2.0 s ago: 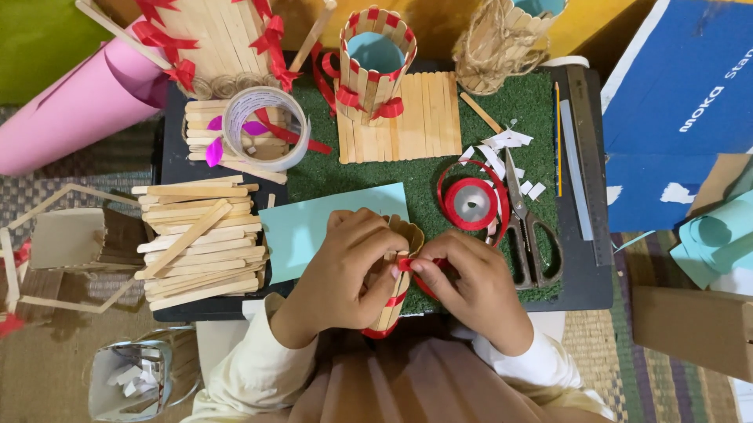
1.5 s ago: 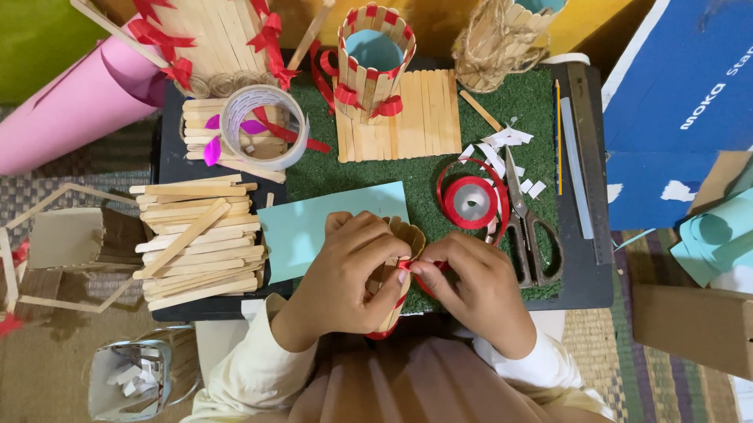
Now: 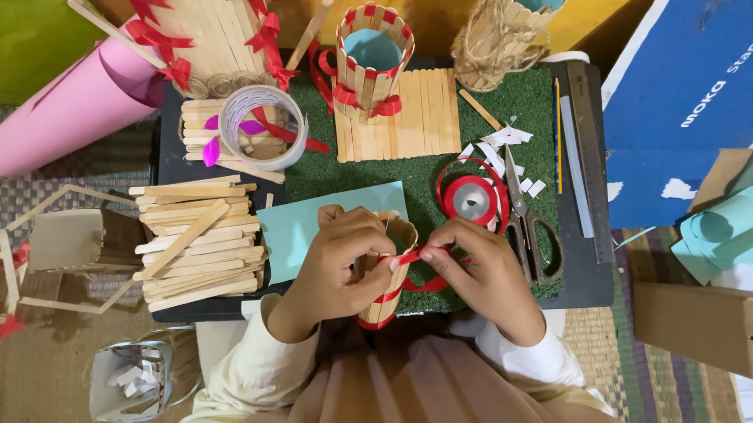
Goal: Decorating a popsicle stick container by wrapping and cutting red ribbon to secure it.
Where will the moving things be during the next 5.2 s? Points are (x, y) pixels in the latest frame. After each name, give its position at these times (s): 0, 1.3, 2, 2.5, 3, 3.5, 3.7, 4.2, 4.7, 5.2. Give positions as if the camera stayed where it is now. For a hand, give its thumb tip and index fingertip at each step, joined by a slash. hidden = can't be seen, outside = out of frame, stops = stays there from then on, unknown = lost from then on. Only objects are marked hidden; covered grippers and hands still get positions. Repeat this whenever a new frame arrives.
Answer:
popsicle stick container with red bands: (386, 273) (397, 251) (380, 271) (375, 280) (385, 269) (391, 247) (394, 262) stops
red ribbon: (409, 256) (406, 269) (404, 280) (402, 265) (403, 269) (411, 274) (405, 287) (408, 282) (407, 282) (410, 289)
light blue paper sheet: (315, 226) (315, 226) (315, 226) (315, 226) (315, 226) (336, 197) (337, 191) stops
left hand: (394, 257)/(393, 268) (400, 264)/(387, 277) (390, 274)/(375, 286) (385, 278)/(373, 284) (390, 275)/(374, 284) (398, 272)/(395, 278) (395, 283)/(383, 293) (404, 283)/(389, 292) (399, 285)/(385, 291) (403, 300)/(393, 297)
right hand: (426, 250)/(429, 256) (418, 262)/(411, 260) (425, 261)/(404, 286) (416, 263)/(412, 257) (414, 253)/(408, 253) (409, 275)/(409, 257) (417, 283)/(417, 272) (412, 286)/(410, 265) (416, 280)/(420, 268) (417, 286)/(414, 273)

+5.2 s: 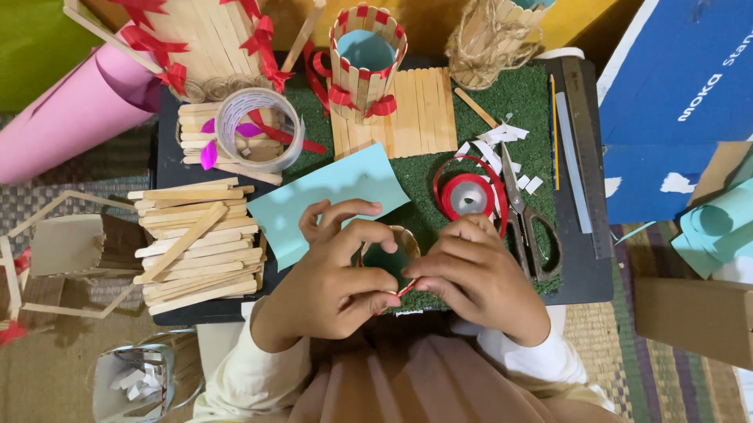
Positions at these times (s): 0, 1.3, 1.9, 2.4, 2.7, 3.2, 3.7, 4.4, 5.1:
popsicle stick container with red bands: (389, 258) (388, 258) (378, 248) (379, 250) (380, 250) (380, 247) (383, 238) (415, 236) (428, 217)
red ribbon: (406, 289) (403, 280) (394, 272) (399, 266) (399, 272) (404, 272) (401, 267) (464, 215) (464, 224)
left hand: (399, 300)/(389, 297) (398, 285)/(385, 285) (392, 275)/(380, 276) (392, 274)/(379, 275) (390, 281)/(380, 282) (394, 278)/(381, 281) (398, 258)/(384, 265) (394, 274)/(381, 169) (382, 231)/(381, 161)
right hand: (414, 286)/(410, 274) (403, 281)/(404, 272) (402, 270)/(404, 261) (405, 271)/(403, 248) (404, 272)/(409, 261) (406, 269)/(402, 258) (409, 261)/(404, 254) (473, 224)/(472, 226) (472, 230)/(472, 230)

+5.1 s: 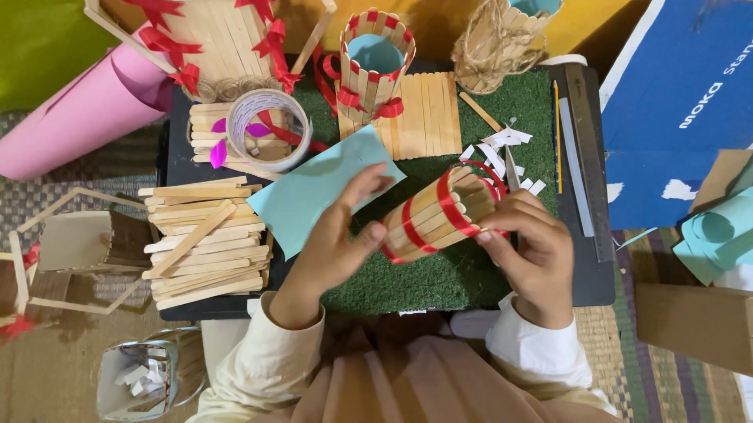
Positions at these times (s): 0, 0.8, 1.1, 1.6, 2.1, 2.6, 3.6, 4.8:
popsicle stick container with red bands: (435, 216) (415, 217) (412, 214) (412, 211) (413, 222) stops
red ribbon: (468, 227) (419, 245) (416, 245) (415, 240) (448, 230) stops
white double-sided tape roll: (268, 130) (268, 130) (268, 130) (268, 130) (268, 130) (277, 125) (330, 268) (277, 223)
metal scissors: (513, 176) (513, 176) (513, 176) (513, 176) (513, 176) (536, 215) (538, 319) (454, 269)
left hand: (392, 227)/(389, 162) (433, 258)/(416, 232) (429, 241)/(411, 239) (426, 233)/(408, 235) (400, 245)/(372, 181) (307, 149)/(298, 143) (320, 311)/(337, 285) (281, 216)/(274, 191)
right hand: (477, 231)/(477, 231) (429, 240)/(419, 241) (427, 235)/(419, 236) (423, 228)/(416, 230) (563, 197)/(564, 190) (536, 249)/(559, 241) (502, 345)/(527, 294) (447, 316)/(464, 257)

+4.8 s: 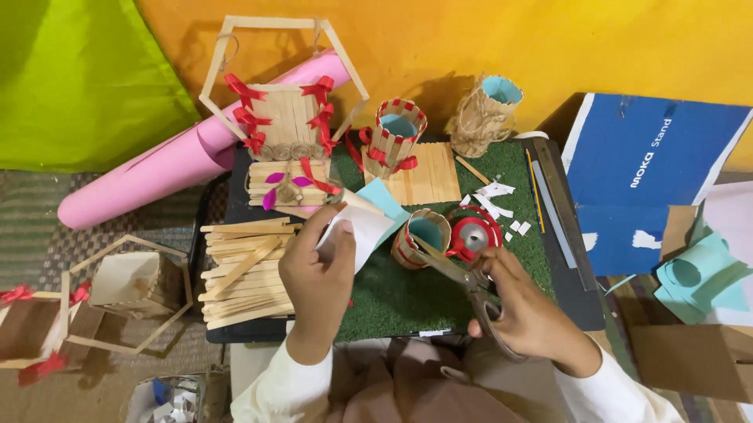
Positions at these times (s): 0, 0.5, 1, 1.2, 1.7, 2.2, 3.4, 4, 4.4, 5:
white double-sided tape roll: (351, 229) (385, 241) (390, 246) (390, 248) (386, 252) (371, 248) (382, 265) (390, 270) (388, 268) (283, 185)
metal scissors: (468, 282) (465, 276) (462, 281) (463, 285) (462, 288) (460, 293) (454, 299) (449, 297) (450, 295) (528, 271)
left hand: (349, 229)/(345, 211) (389, 241)/(383, 220) (392, 248)/(390, 230) (393, 250)/(391, 231) (391, 254)/(392, 238) (388, 254)/(392, 249) (389, 255)/(388, 243) (396, 259)/(397, 248) (396, 257)/(397, 250) (316, 198)/(301, 167)
right hand: (466, 330)/(474, 278) (455, 321)/(466, 283) (457, 333)/(464, 292) (458, 345)/(469, 297) (467, 346)/(457, 283) (477, 356)/(448, 287) (468, 341)/(434, 284) (465, 348)/(436, 298) (445, 354)/(449, 302) (530, 320)/(511, 285)

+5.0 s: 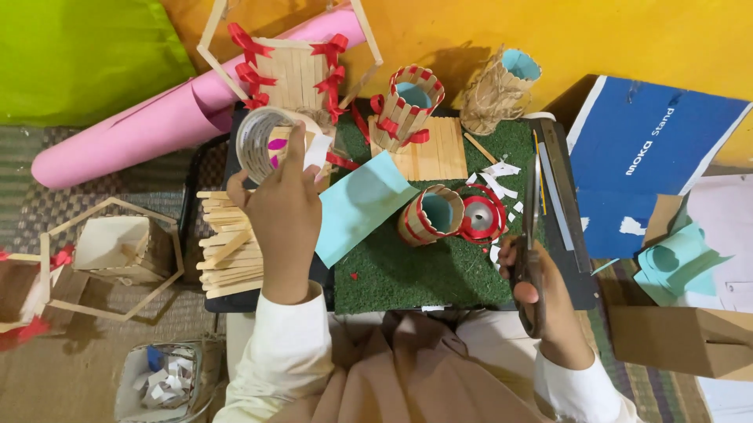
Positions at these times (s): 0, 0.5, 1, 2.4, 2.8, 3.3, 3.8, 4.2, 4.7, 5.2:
popsicle stick container with red bands: (431, 215) (431, 215) (431, 215) (431, 215) (431, 215) (431, 215) (431, 215) (431, 215) (431, 215) (444, 202)
red ribbon: (462, 233) (462, 233) (462, 233) (462, 233) (462, 233) (462, 233) (462, 233) (462, 233) (496, 230) (482, 230)
white double-sided tape roll: (278, 146) (292, 171) stops
metal scissors: (528, 249) (465, 270) (461, 278) (510, 259) (470, 279) (511, 214) (513, 223) stops
longer white tape piece: hidden (433, 244) (418, 226) (388, 199) (401, 168) (377, 159) (415, 173) (408, 208) (480, 211) (472, 196)
small white tape piece: hidden hidden hidden hidden (422, 241) (428, 224) (447, 236) (424, 213) (492, 227) (477, 206)
left hand: (312, 163)/(298, 128) (403, 210)/(402, 200) (414, 227)/(415, 225) (391, 206)/(395, 195) (420, 240)/(400, 163) (408, 225)/(367, 160) (421, 233)/(407, 170) (439, 227)/(420, 194) (464, 227)/(507, 216) (458, 225)/(485, 197)
right hand: (528, 298)/(508, 262) (464, 298)/(494, 268) (460, 315)/(485, 277) (490, 321)/(517, 272) (474, 307)/(497, 277) (503, 241)/(537, 232) (523, 226)/(524, 202) (505, 230)/(518, 217) (462, 225)/(467, 211) (463, 244)/(470, 243)

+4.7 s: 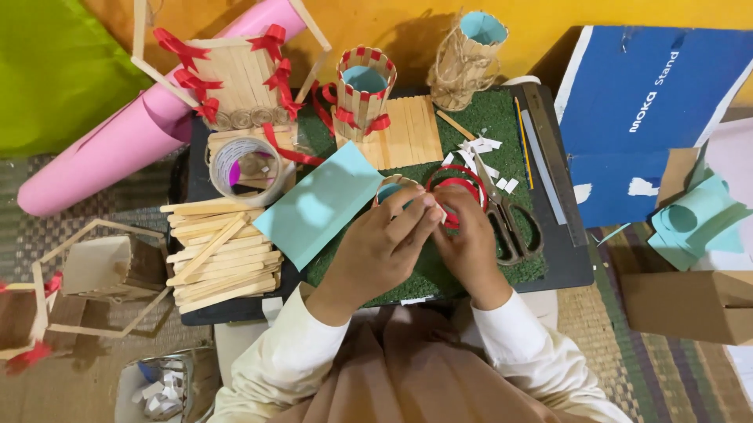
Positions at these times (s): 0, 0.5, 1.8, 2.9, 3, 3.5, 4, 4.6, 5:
popsicle stick container with red bands: (395, 192) (388, 195) (390, 198) (407, 202) (406, 202) (397, 214) (412, 232) stops
red ribbon: (448, 220) (435, 220) (437, 207) (446, 193) (446, 194) (414, 185) (417, 204) stops
metal scissors: (495, 206) (495, 206) (495, 206) (493, 200) (494, 201) (529, 255) (475, 282) (460, 280) (458, 283)
longer white tape piece: (428, 200) (424, 182) (412, 182) (419, 167) (418, 168) (341, 138) (360, 148) (368, 148) (367, 147)
small white tape piece: (442, 216) (430, 192) hidden (427, 164) (428, 166) (385, 144) (404, 158) stops
left hand: (418, 217)/(453, 206) (415, 214)/(435, 183) (406, 212)/(428, 184) (414, 211)/(430, 169) (414, 212)/(429, 168) (387, 210)/(341, 135) (401, 227)/(359, 147) stops
right hand: (429, 209)/(430, 194) (429, 230)/(437, 228) (429, 215)/(430, 213) (491, 229)/(519, 217) (497, 228)/(521, 217) (575, 308)/(521, 283) (534, 322)/(458, 305) (511, 334)/(448, 295) (509, 340)/(446, 295)

